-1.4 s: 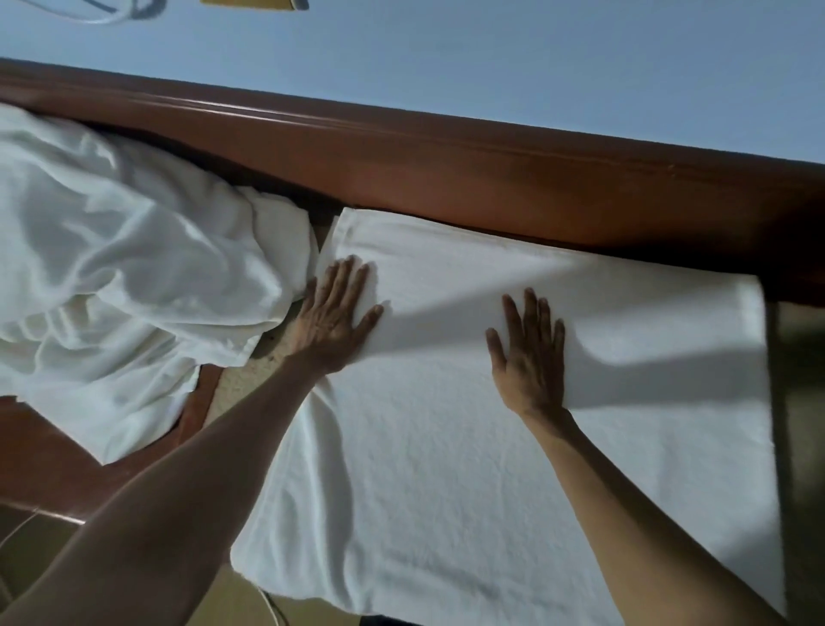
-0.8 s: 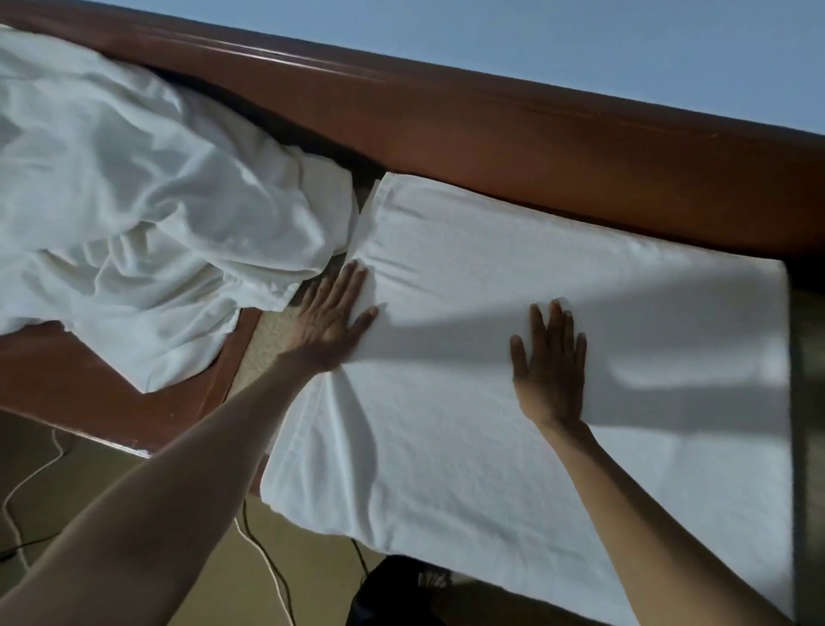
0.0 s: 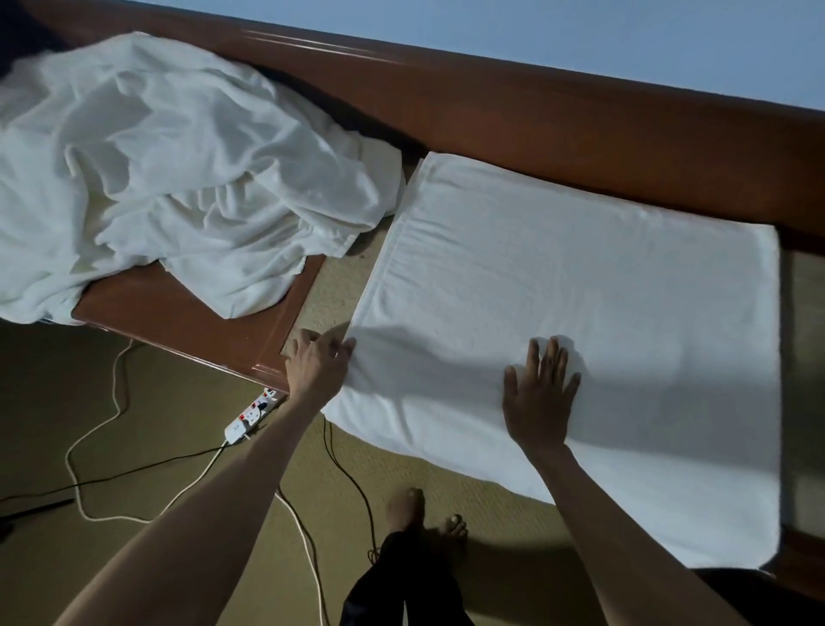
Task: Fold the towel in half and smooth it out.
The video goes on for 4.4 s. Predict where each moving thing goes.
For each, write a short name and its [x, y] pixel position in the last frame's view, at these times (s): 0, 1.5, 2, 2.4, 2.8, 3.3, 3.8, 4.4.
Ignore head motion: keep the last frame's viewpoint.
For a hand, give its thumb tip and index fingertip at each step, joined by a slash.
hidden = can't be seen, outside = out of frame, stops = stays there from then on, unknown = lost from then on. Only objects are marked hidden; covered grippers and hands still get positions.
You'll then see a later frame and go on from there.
left hand: [349, 340]/[340, 343] [362, 388]/[356, 342] [440, 316]/[444, 280] [435, 329]/[424, 289] [369, 356]/[358, 316] [514, 391]/[506, 350] stops
right hand: [515, 371]/[537, 348] [506, 388]/[535, 362] [506, 386]/[534, 361] [507, 386]/[537, 362] [507, 388]/[535, 362] [579, 426]/[595, 390] [668, 388]/[688, 366] [609, 418]/[639, 387]

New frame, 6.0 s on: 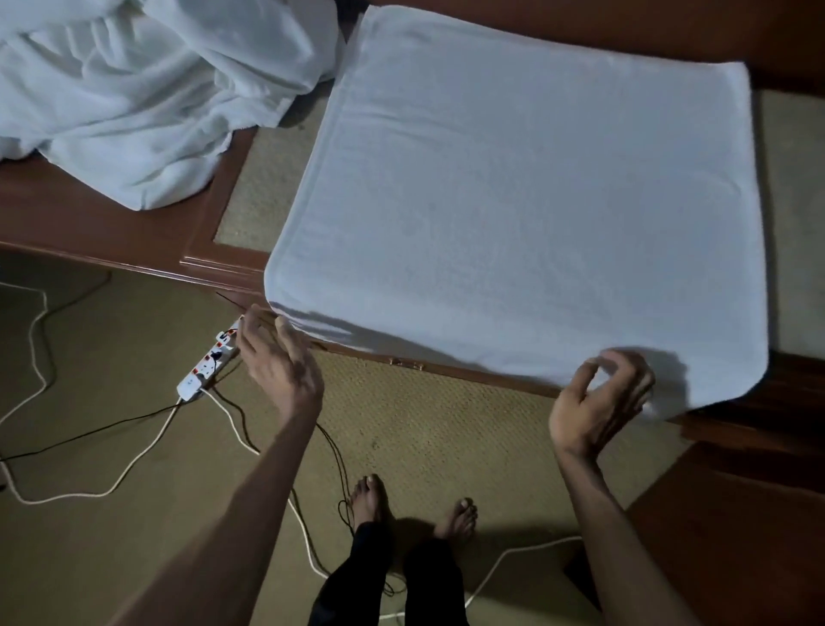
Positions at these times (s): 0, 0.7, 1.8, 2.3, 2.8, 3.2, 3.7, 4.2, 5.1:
white towel with gold hotel lettering: [535, 207] [538, 218] [581, 176] [557, 166] [545, 161] [531, 164] stops
left hand: [261, 316]/[243, 309] [313, 337]/[362, 342] [257, 228]/[234, 266] unknown
right hand: [596, 368]/[603, 361] [663, 404]/[613, 375] outside unknown

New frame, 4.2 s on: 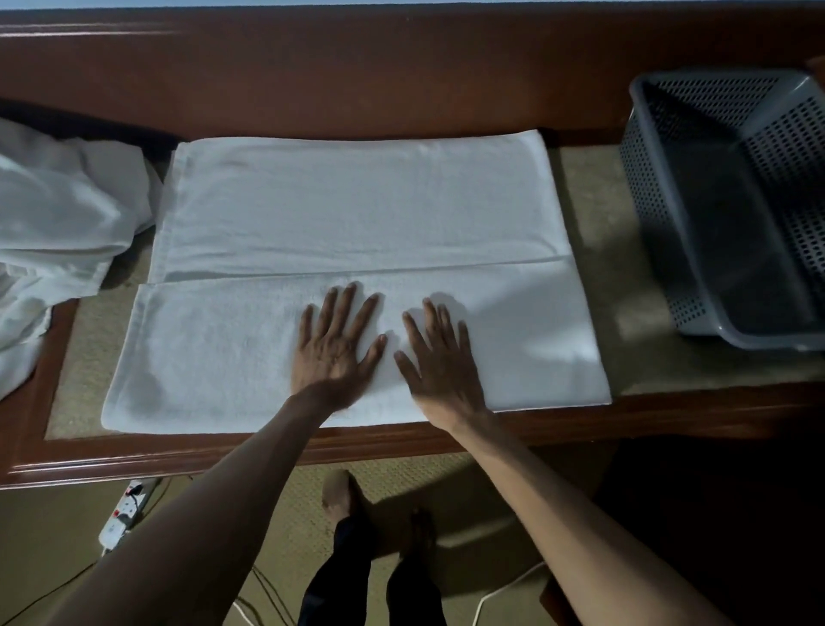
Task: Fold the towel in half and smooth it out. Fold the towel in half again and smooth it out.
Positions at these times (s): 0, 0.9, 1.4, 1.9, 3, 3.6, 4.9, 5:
white towel with gold hotel lettering: [358, 278] [358, 278] [358, 278] [358, 278] [378, 279] [362, 285] [362, 342] [361, 344]
left hand: [381, 336]/[370, 292] [376, 335]/[367, 292] [229, 329]/[212, 284] [197, 289]/[188, 266] [269, 166]/[260, 158] [214, 162]/[200, 151] [176, 434]/[176, 430] [172, 441]/[172, 436]
right hand: [400, 351]/[410, 313] [408, 301]/[416, 277] [407, 299]/[419, 270] [423, 263]/[429, 263] [431, 160]/[453, 144] [454, 145]/[520, 149] [498, 395]/[526, 399] [502, 397]/[530, 402]

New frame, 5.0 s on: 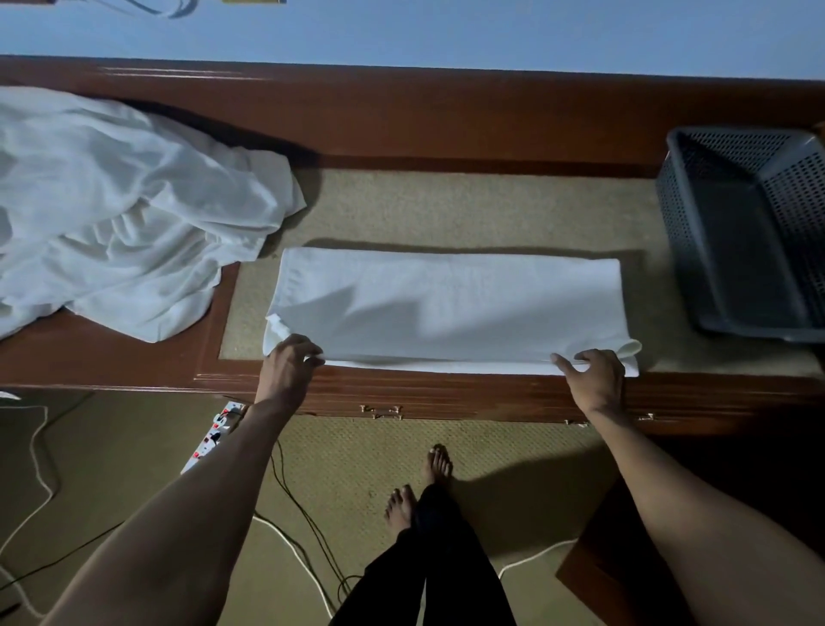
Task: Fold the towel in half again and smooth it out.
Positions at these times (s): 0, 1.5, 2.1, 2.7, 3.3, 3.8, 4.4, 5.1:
left hand: [318, 363]/[317, 360] [504, 291]/[491, 261] [503, 291]/[492, 261] [504, 290]/[492, 261] [487, 297]/[480, 267] [421, 305]/[408, 274] [315, 315]/[291, 289] [358, 280]/[344, 252]
right hand: [554, 360]/[574, 367] [608, 268]/[620, 273] [573, 282]/[586, 263] [575, 312]/[586, 286] [526, 292]/[533, 270] [467, 287]/[480, 266] [457, 292]/[469, 269] [456, 291]/[469, 269]

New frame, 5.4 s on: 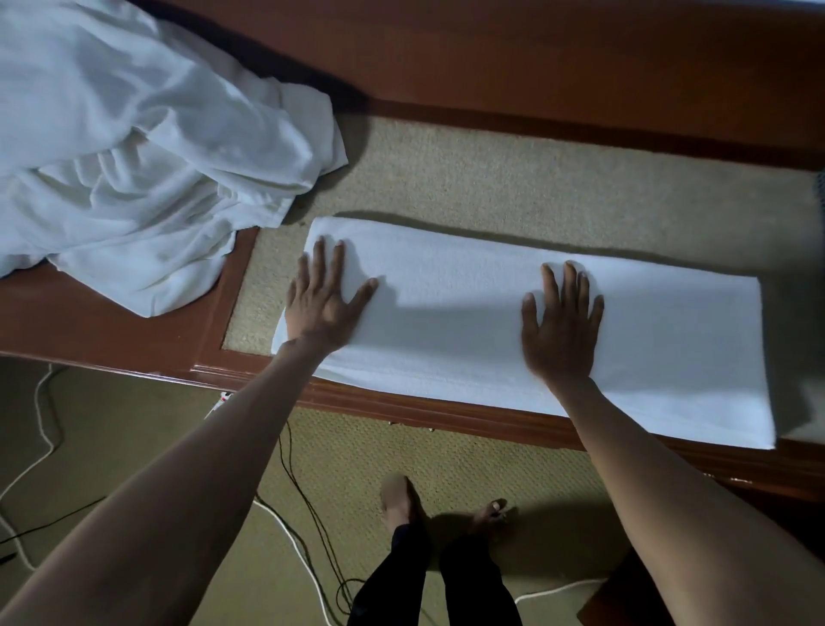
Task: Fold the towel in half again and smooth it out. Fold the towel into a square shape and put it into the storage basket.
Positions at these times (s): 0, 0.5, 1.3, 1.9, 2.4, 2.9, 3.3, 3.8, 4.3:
white towel with gold hotel lettering: [528, 332] [538, 335] [655, 340] [671, 345] [663, 344] [654, 340] [599, 281] [597, 267] [594, 268]
left hand: [374, 281]/[336, 240] [354, 274]/[315, 254] [696, 319]/[680, 269] [813, 326]/[777, 315] [596, 325]/[536, 319] [627, 364]/[590, 308] [555, 212]/[539, 166] [586, 181]/[571, 151] [587, 188]/[570, 154]
right hand: [536, 297]/[553, 268] [509, 304]/[552, 267] [715, 364]/[723, 322] outside/[814, 350] [701, 291]/[707, 260] [659, 264]/[659, 262] [683, 244]/[683, 238] [629, 187]/[631, 168] [622, 193]/[633, 167]

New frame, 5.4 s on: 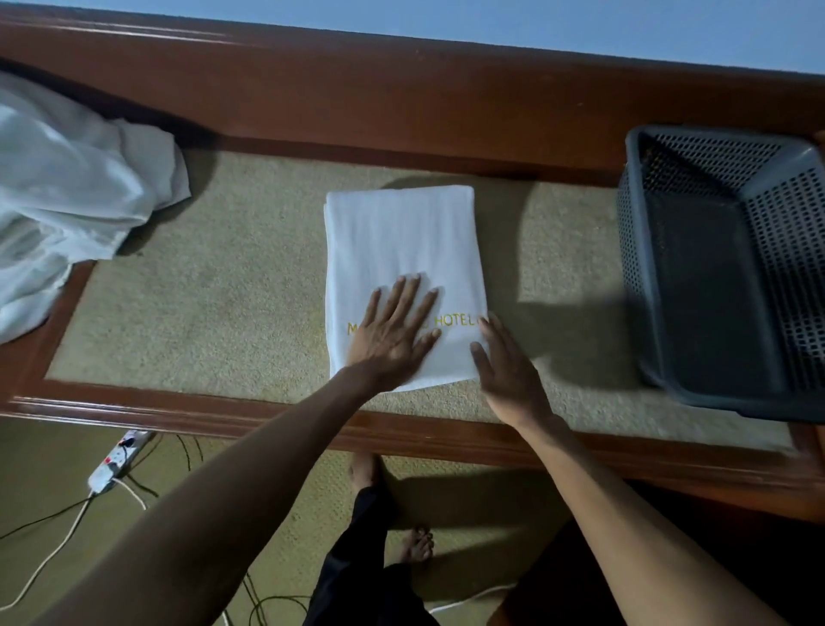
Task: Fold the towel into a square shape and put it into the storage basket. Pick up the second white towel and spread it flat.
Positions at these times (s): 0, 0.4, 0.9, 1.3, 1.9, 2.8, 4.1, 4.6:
white towel with gold hotel lettering: [406, 284] [406, 283] [406, 283] [441, 236] [774, 183] [787, 261] hidden hidden
left hand: [434, 330]/[431, 286] [382, 260]/[380, 263] [363, 243]/[359, 261] [401, 181]/[386, 190] [708, 106]/[688, 124] [715, 189]/[686, 204] outside outside
right hand: [477, 343]/[480, 318] [474, 286]/[478, 290] [451, 232]/[456, 269] [501, 190]/[500, 202] outside [814, 216]/[806, 225] outside outside

